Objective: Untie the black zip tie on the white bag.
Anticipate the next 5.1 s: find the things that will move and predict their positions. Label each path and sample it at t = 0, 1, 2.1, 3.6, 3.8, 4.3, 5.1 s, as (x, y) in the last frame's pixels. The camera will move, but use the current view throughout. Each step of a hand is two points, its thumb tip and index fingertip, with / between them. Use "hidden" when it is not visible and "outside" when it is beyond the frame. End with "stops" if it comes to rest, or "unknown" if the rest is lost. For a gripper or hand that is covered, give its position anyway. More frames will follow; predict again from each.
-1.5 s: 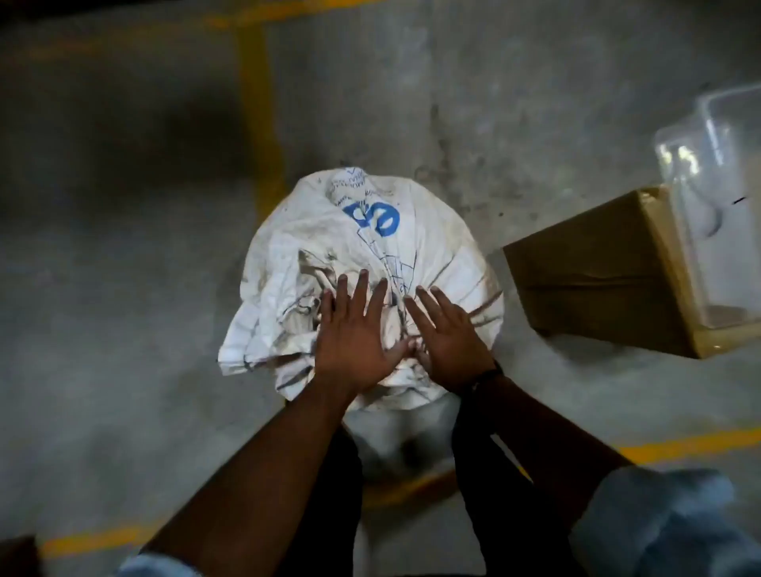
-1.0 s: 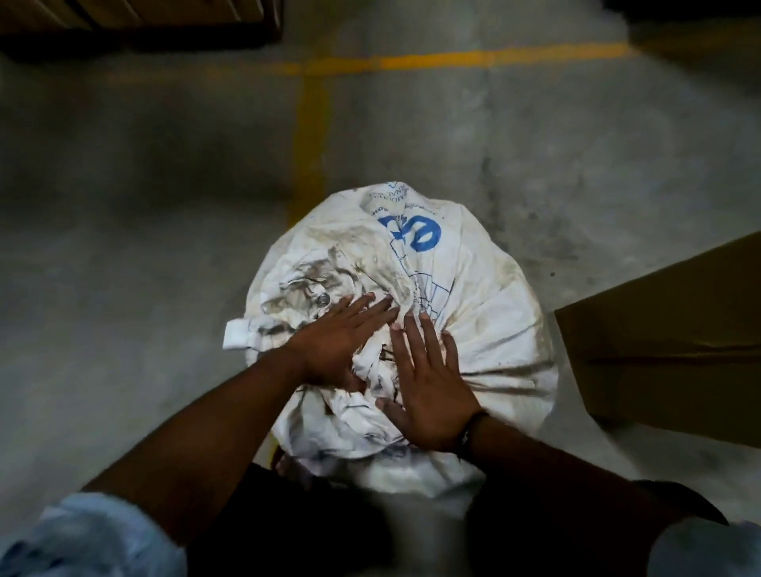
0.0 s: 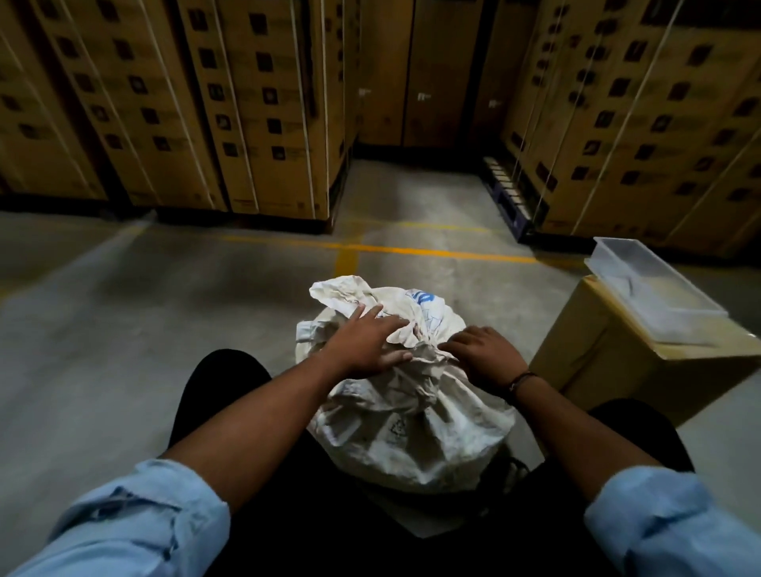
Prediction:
white woven bag with blue print: (404, 381) (399, 341) (404, 349) (407, 340) (408, 340) (404, 341) (400, 335)
left hand: (409, 354)/(408, 321) (409, 284)/(407, 265) (412, 338)/(408, 302) (404, 318)/(406, 298) (423, 330)/(414, 319) (403, 342)/(397, 350) (397, 341)/(394, 343)
right hand: (461, 370)/(446, 355) (401, 304)/(407, 303) (429, 334)/(430, 331) (422, 338)/(412, 309) (423, 336)/(413, 318) (428, 344)/(414, 326) (416, 333)/(415, 325)

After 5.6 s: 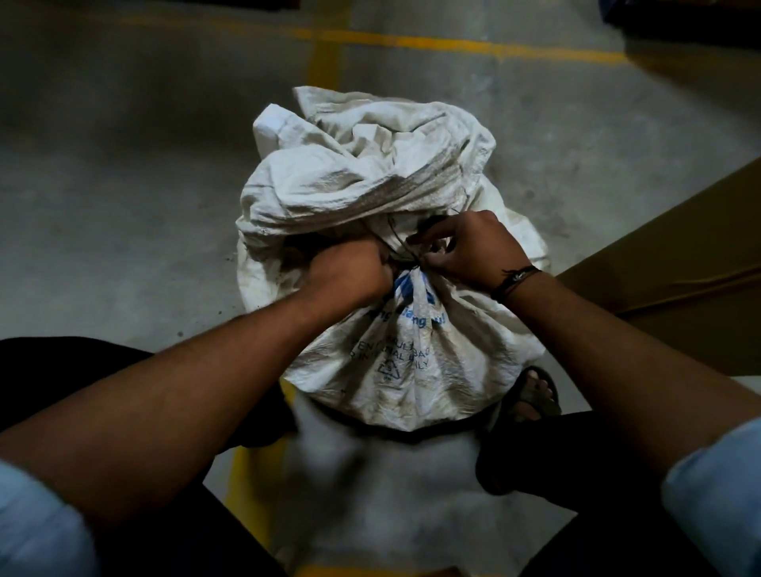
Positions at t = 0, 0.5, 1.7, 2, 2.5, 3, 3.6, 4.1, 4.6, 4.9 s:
white woven bag with blue print: (390, 258) (388, 259) (392, 262) (391, 257) (388, 246) (388, 279) (389, 292) (392, 284) (388, 273) (384, 271)
black zip tie: (405, 263) (409, 260) (413, 263) (413, 265) (413, 276) (413, 276) (413, 276) (419, 275) (412, 270) (405, 273)
left hand: (396, 266)/(382, 266) (388, 273)/(413, 245) (407, 272)/(409, 268) (369, 148)/(338, 133) (336, 141)/(360, 139) (333, 173)/(333, 165) (391, 253)/(350, 179) (423, 300)/(402, 293) (404, 284)/(397, 281) (392, 286)/(388, 275)
right hand: (427, 256)/(413, 241) (423, 257)/(415, 242) (425, 257)/(411, 240) (423, 259)/(407, 211) (368, 165)/(390, 66) (307, 232)/(295, 203) (446, 323)/(430, 291) (445, 283)/(441, 276) (421, 273)/(436, 269) (415, 277)/(434, 268)

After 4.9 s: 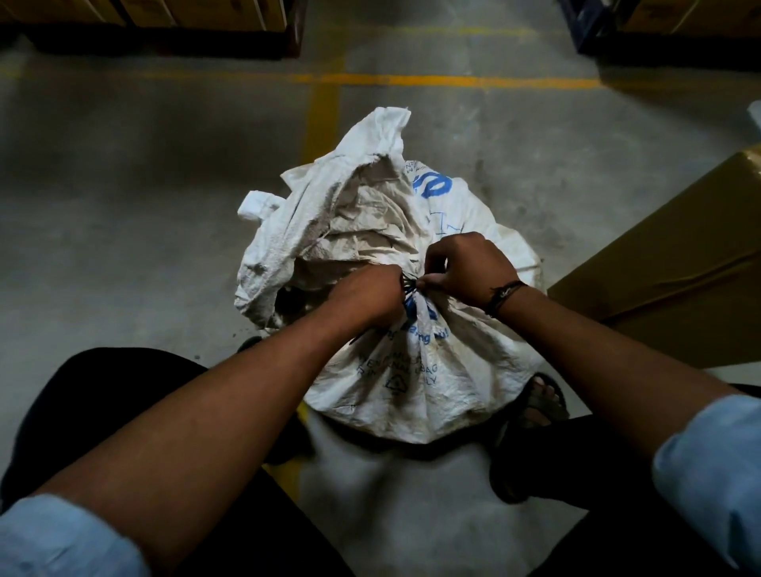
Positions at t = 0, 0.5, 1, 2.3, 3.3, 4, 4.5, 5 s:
white woven bag with blue print: (390, 283) (392, 286) (395, 284) (399, 273) (404, 276) (405, 275) (406, 279) (406, 286)
black zip tie: (409, 283) (409, 286) (413, 288) (423, 273) (427, 274) (429, 275) (432, 278) (431, 286)
left hand: (398, 296)/(394, 286) (400, 296)/(396, 294) (405, 294)/(403, 291) (402, 285)/(417, 269) (409, 297)/(421, 279) (408, 309)/(424, 272) (407, 305)/(424, 269) (418, 296)/(430, 277)
right hand: (418, 286)/(435, 277) (422, 285)/(434, 281) (420, 285)/(435, 278) (430, 273)/(441, 270) (433, 275)/(445, 269) (437, 270)/(448, 268) (450, 272)/(446, 272) (445, 283)/(448, 281)

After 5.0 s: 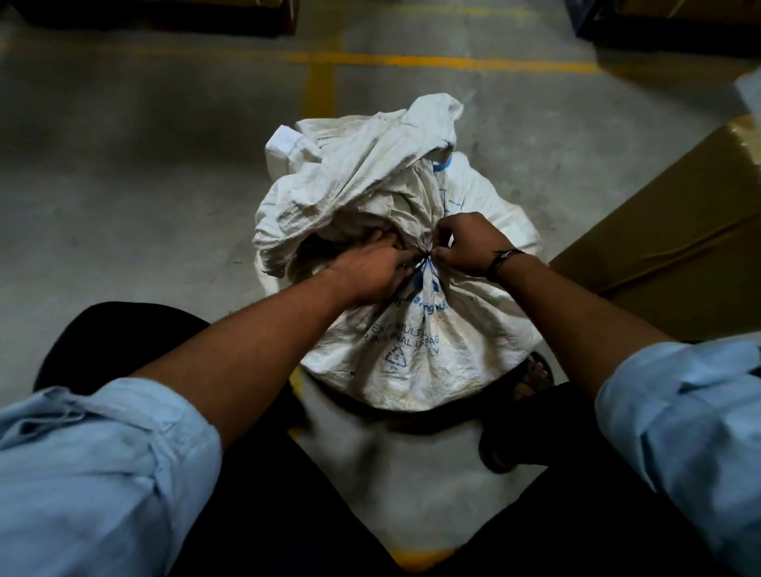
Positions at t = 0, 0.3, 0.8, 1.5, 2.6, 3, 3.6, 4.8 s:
white woven bag with blue print: (400, 256) (397, 254) (396, 249) (383, 247) (380, 256) (378, 257) (379, 257) (386, 258)
black zip tie: (424, 256) (422, 255) (424, 250) (404, 241) (389, 253) (392, 254) (392, 256) (401, 258)
left hand: (412, 265)/(424, 247) (420, 266)/(425, 253) (428, 258)/(421, 249) (392, 243)/(393, 244) (391, 252)/(384, 263) (386, 256)/(379, 264) (387, 254)/(380, 265) (390, 255)/(400, 253)
right hand: (438, 253)/(441, 251) (428, 253)/(438, 250) (430, 247)/(437, 246) (423, 239)/(391, 221) (391, 250)/(404, 230) (392, 255)/(407, 234) (396, 256)/(413, 236) (402, 254)/(420, 240)

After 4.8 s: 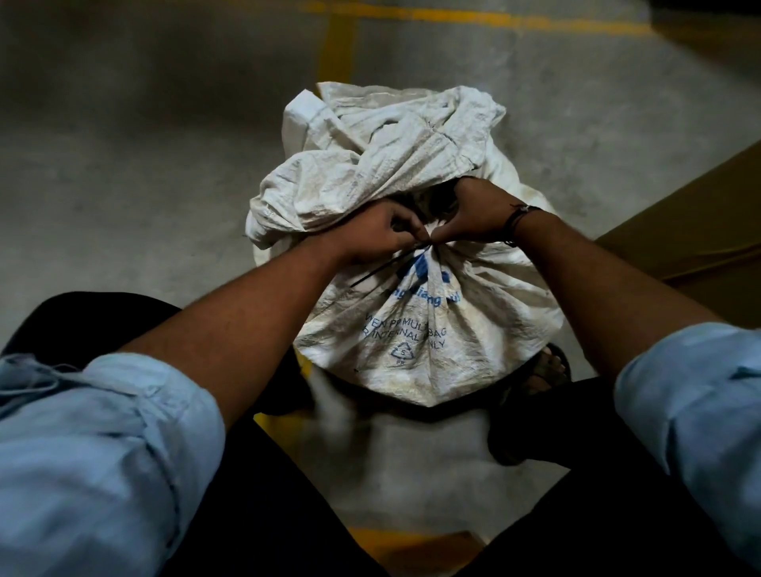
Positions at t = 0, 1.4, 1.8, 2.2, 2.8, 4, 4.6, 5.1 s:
left hand: (412, 240)/(423, 239) (420, 245)/(425, 248) (419, 243)/(424, 248) (423, 254)/(417, 249) (413, 257)/(408, 252) (414, 261)/(407, 254) (425, 255)/(415, 254) (422, 240)/(426, 238)
right hand: (426, 240)/(446, 226) (432, 244)/(434, 207) (450, 236)/(451, 221) (434, 244)/(442, 221) (424, 242)/(445, 225) (422, 247)/(440, 228) (416, 242)/(414, 198) (439, 236)/(442, 214)

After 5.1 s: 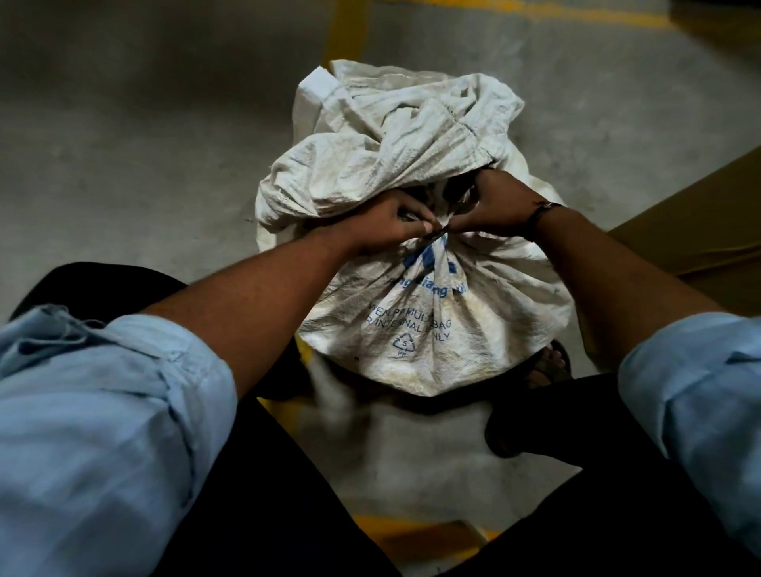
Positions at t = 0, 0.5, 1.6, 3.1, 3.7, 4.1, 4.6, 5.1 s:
white woven bag with blue print: (414, 231) (416, 231) (418, 232) (417, 232) (415, 230) (415, 230) (409, 240) (412, 253)
left hand: (427, 228)/(432, 226) (427, 230)/(439, 221) (434, 239)/(434, 233) (444, 242)/(422, 246) (431, 243)/(419, 245) (431, 238)/(421, 246) (433, 167)/(431, 235) (451, 239)/(452, 219)
right hand: (445, 225)/(449, 202) (445, 224)/(452, 204) (450, 233)/(452, 205) (448, 225)/(450, 203) (447, 226)/(450, 203) (448, 226)/(452, 203) (442, 245)/(455, 235) (463, 222)/(460, 229)

